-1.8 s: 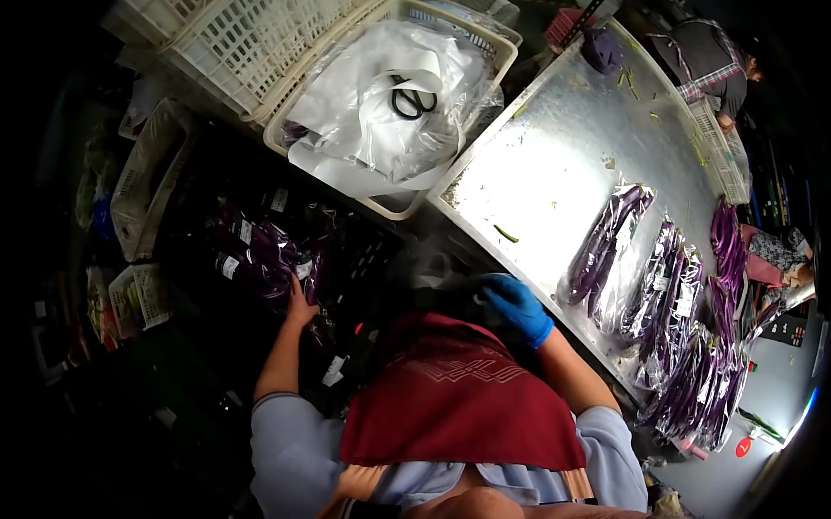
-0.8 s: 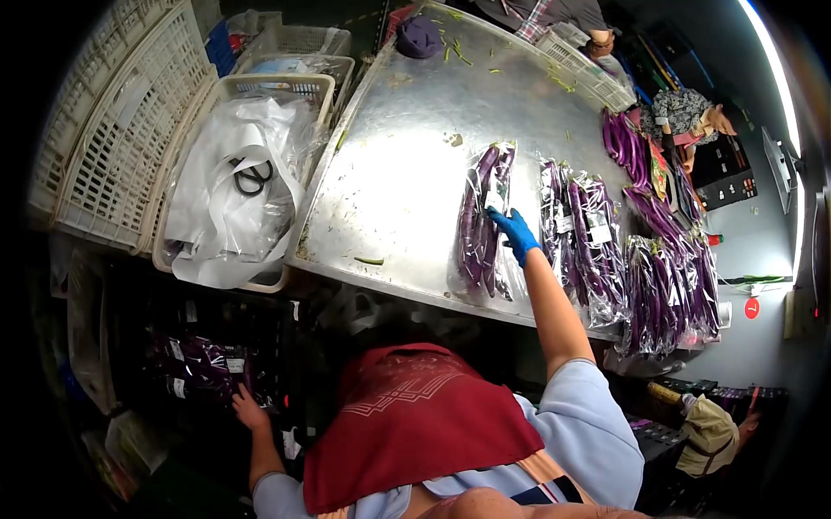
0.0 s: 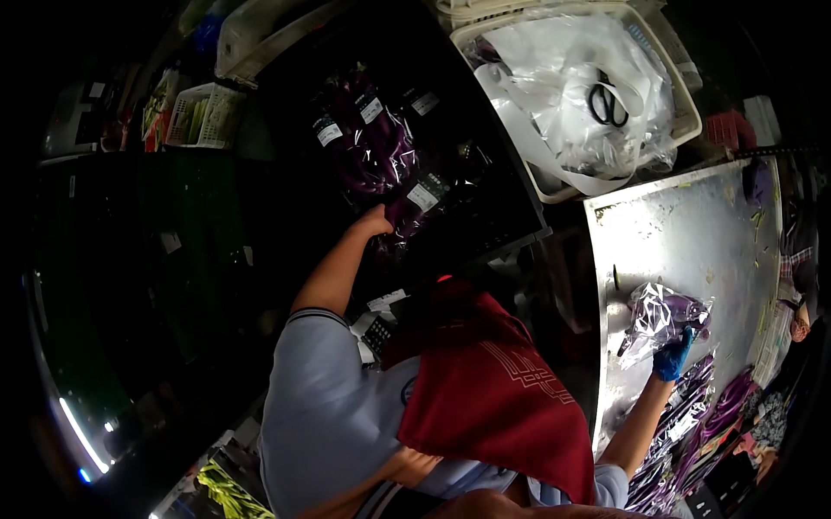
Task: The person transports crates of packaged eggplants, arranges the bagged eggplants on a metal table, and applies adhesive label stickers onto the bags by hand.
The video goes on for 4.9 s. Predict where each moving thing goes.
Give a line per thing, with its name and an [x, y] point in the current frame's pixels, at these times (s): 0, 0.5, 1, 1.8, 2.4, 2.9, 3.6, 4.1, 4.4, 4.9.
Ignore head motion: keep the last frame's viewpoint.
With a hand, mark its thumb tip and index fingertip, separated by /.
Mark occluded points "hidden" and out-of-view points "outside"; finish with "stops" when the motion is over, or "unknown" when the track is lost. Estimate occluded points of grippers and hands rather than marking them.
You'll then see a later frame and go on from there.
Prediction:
labeled bag of purple eggplants: [418, 201] [417, 191] [421, 187] [347, 117] [299, 92] [287, 111] [339, 119] [350, 103] [359, 95] [399, 107]
labeled bag of purple eggplants: [662, 320] [580, 216] [427, 217] [400, 226] [403, 226] [409, 221] [414, 203] hidden hidden hidden
left hand: [389, 230]/[386, 214] [376, 200]/[377, 196] [398, 203]/[392, 200] [328, 142]/[331, 142] [273, 110]/[284, 111] [257, 148]/[270, 148] [312, 147]/[326, 144] [335, 142]/[352, 131] [343, 161]/[357, 141] [382, 179]/[376, 149]
right hand: [687, 327]/[684, 313] [622, 237]/[612, 221] [432, 235]/[432, 224] [399, 238]/[390, 238] [430, 221]/[414, 204] [437, 203]/[427, 183] [417, 173]/[408, 171] [406, 209]/[383, 203] [393, 224]/[371, 218] [401, 212]/[384, 201]

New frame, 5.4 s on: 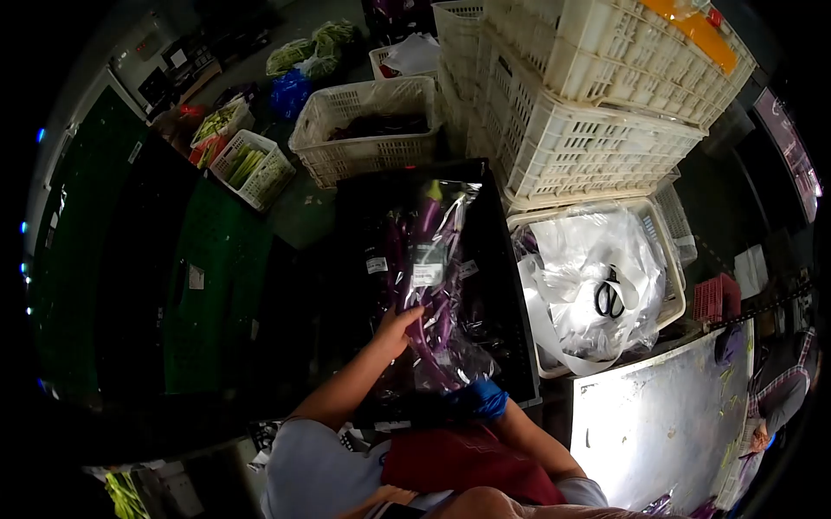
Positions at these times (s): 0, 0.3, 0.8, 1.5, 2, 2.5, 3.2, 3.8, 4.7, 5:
labeled bag of purple eggplants: [431, 279] [399, 257] [390, 256] [389, 263] stops
labeled bag of purple eggplants: hidden hidden hidden outside outside [663, 421] [459, 381] [454, 382] [450, 386] hidden
left hand: [419, 309]/[420, 296] [390, 276]/[390, 276] [381, 272]/[367, 268] [377, 280]/[363, 263] [378, 276]/[373, 267] [588, 368]/[591, 338] [440, 381]/[447, 374] [454, 354]/[457, 332] [425, 371]/[426, 364] [398, 270]/[397, 255]
right hand: [447, 385]/[440, 358] [476, 372]/[465, 365] [513, 400]/[504, 394] outside outside [657, 458]/[665, 439] [498, 376]/[496, 370] [486, 383]/[485, 375] [476, 377]/[472, 365] [527, 429]/[533, 414]

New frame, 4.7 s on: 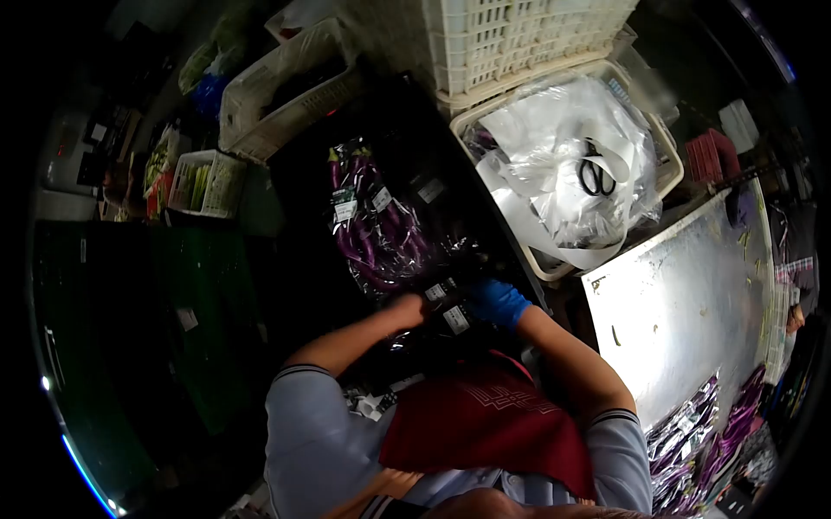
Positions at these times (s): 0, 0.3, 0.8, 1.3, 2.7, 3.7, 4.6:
labeled bag of purple eggplants: [452, 320] hidden hidden hidden [434, 316] hidden hidden
labeled bag of purple eggplants: hidden hidden [682, 454] [685, 401] [415, 180] hidden hidden
labeled bag of purple eggplants: [678, 415] [678, 415] [678, 415] [678, 415] hidden hidden [663, 356]
labeled bag of purple eggplants: hidden hidden hidden [671, 469] [671, 469] [671, 469] [680, 435]
left hand: [424, 312]/[423, 303] [360, 219]/[354, 204] [399, 183]/[386, 160] [680, 372]/[678, 360] [380, 205]/[378, 200] unknown
right hand: [472, 305]/[464, 293] [541, 350]/[543, 331] [687, 440]/[691, 449] [661, 429]/[677, 423] [428, 179]/[428, 161] unknown

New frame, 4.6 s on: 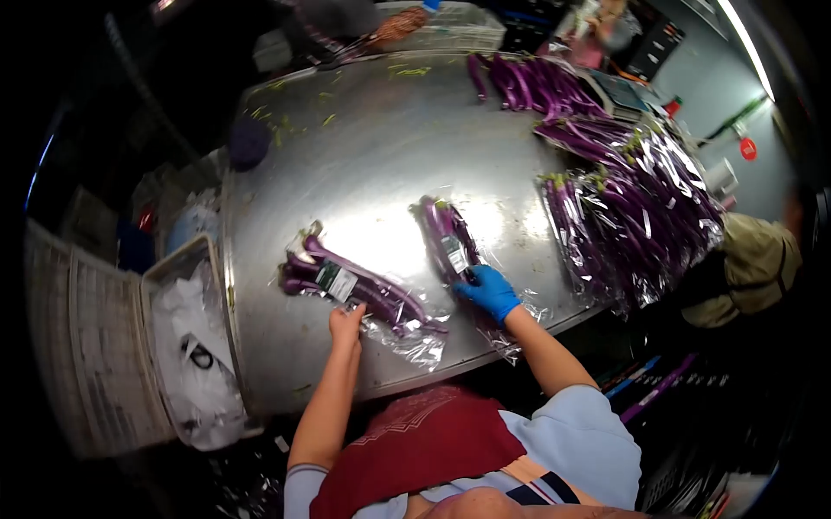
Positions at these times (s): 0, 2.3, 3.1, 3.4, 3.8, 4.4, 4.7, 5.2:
labeled bag of purple eggplants: [357, 292] [226, 503] [226, 503] hidden hidden hidden hidden hidden
labeled bag of purple eggplants: [461, 266] [272, 506] [277, 504] hidden hidden hidden hidden hidden
left hand: [361, 307]/[353, 306] [316, 518]/[291, 506] outside/[285, 511] outside/[295, 509] [288, 453]/[283, 444] [386, 397]/[399, 375] [377, 398]/[399, 376] [374, 396]/[392, 371]
right hand: [465, 277]/[476, 265] outside [270, 485]/[256, 477] [311, 506]/[299, 500] [400, 411]/[396, 402] [469, 440]/[469, 437] [469, 468]/[469, 469] [443, 418]/[445, 414]

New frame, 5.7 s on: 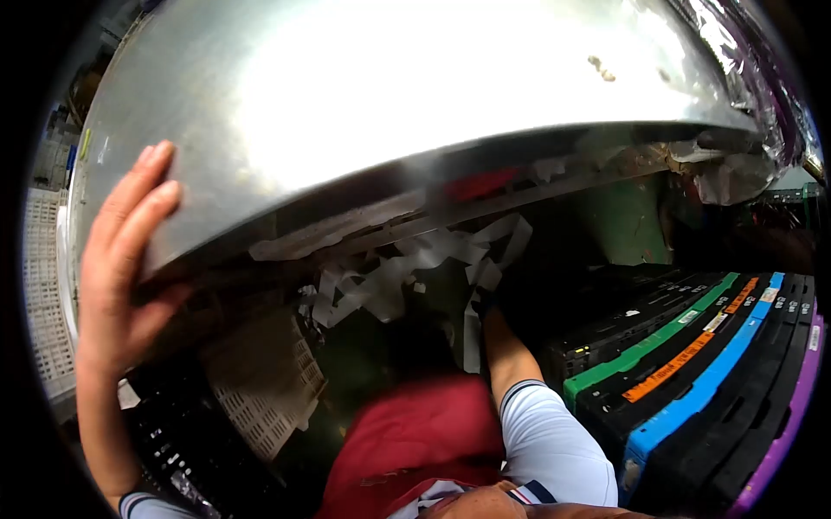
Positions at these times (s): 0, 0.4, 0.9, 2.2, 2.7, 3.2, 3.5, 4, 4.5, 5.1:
left hand: [162, 278]/[180, 185] [91, 316]/[77, 251] [153, 345]/[132, 258] unknown
right hand: [463, 296]/[471, 295] [464, 286]/[474, 285] [479, 358]/[457, 314] unknown

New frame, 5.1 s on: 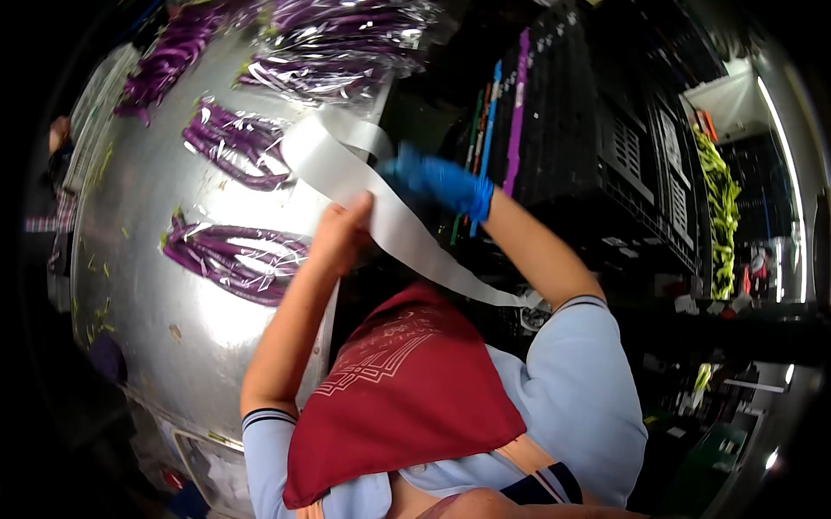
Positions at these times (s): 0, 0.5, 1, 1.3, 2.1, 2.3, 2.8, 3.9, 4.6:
long white strip of label stickers: [364, 195] [385, 159] [425, 198] [450, 174] [373, 214] [345, 254] [320, 278] [297, 300] [288, 290]
left hand: [365, 194]/[372, 203] [342, 19]/[348, 27] [383, 96]/[387, 112] [421, 216]/[454, 230] [378, 318]/[384, 304] [332, 305]/[338, 288] [340, 322]/[345, 302] [287, 296]/[294, 292] [283, 290]/[290, 287]
right hand: [396, 155]/[375, 173] [427, 284]/[423, 274] [423, 273]/[408, 279] [491, 71]/[476, 75] [406, 58]/[393, 62] [391, 195]/[403, 201] [291, 225]/[285, 233] [249, 258]/[255, 253] [265, 282]/[271, 278]

